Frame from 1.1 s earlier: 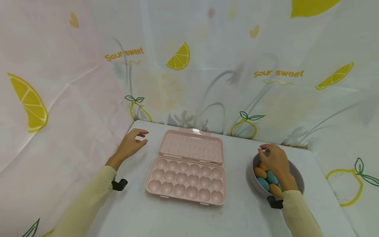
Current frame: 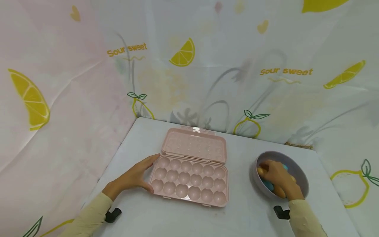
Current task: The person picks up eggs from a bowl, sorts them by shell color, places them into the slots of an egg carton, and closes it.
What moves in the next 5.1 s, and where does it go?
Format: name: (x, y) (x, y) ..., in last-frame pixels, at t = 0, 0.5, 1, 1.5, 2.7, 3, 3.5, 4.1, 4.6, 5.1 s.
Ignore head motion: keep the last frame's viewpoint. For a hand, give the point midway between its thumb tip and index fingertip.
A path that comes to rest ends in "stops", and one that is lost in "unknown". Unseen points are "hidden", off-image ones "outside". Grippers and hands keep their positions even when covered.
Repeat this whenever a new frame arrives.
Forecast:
orange-brown egg: (261, 171) (260, 171) (262, 165) (248, 146) (176, 154) (170, 160) (165, 163) stops
right hand: (255, 171) (255, 171) (259, 165) (244, 146) (171, 155) (165, 161) (161, 163) (160, 164) stops

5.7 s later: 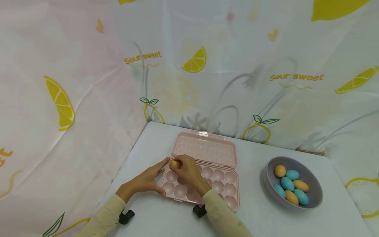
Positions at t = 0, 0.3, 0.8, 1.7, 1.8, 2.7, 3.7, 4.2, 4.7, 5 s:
orange-brown egg: (280, 171) (280, 171) (280, 171) (280, 171) (280, 172) (280, 173) (282, 172) (282, 171) (283, 168) (279, 162)
right hand: (170, 165) (179, 162) (223, 150) (278, 165) (281, 168) (281, 173) (280, 174) (280, 170) (281, 168) (276, 161)

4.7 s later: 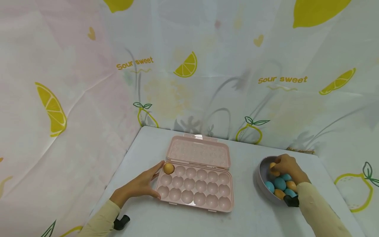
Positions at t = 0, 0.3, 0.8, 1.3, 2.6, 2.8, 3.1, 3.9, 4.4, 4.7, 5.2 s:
orange-brown egg: (274, 167) (269, 161) (247, 153) (224, 152) (182, 164) (181, 165) (180, 167) (179, 170) stops
right hand: (272, 168) (267, 160) (243, 151) (220, 152) (177, 165) (176, 167) (176, 168) (175, 171) (174, 171) (175, 168) (190, 163)

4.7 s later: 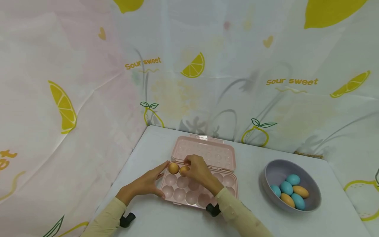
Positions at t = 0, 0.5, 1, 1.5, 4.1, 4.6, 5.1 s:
orange-brown egg: (301, 192) (301, 192) (301, 192) (301, 192) hidden hidden (295, 169)
right hand: (180, 168) (195, 163) (221, 163) (246, 156) unknown

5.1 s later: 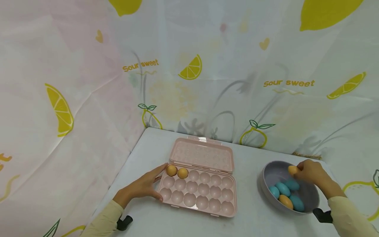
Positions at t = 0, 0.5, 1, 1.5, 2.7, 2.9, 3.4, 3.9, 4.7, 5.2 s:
orange-brown egg: (293, 170) (277, 157) (256, 156) (233, 157) (201, 168) (198, 169) (196, 173) stops
right hand: (292, 174) (274, 158) (253, 156) (229, 157) (196, 168) (194, 170) (191, 174) stops

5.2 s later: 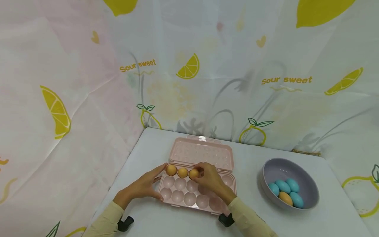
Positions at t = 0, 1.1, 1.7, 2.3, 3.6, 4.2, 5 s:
orange-brown egg: (285, 199) (285, 199) hidden hidden (284, 197) (284, 196) (283, 185)
right hand: (190, 174) (219, 175) (252, 178) (277, 191) (286, 199) (286, 199) (279, 183)

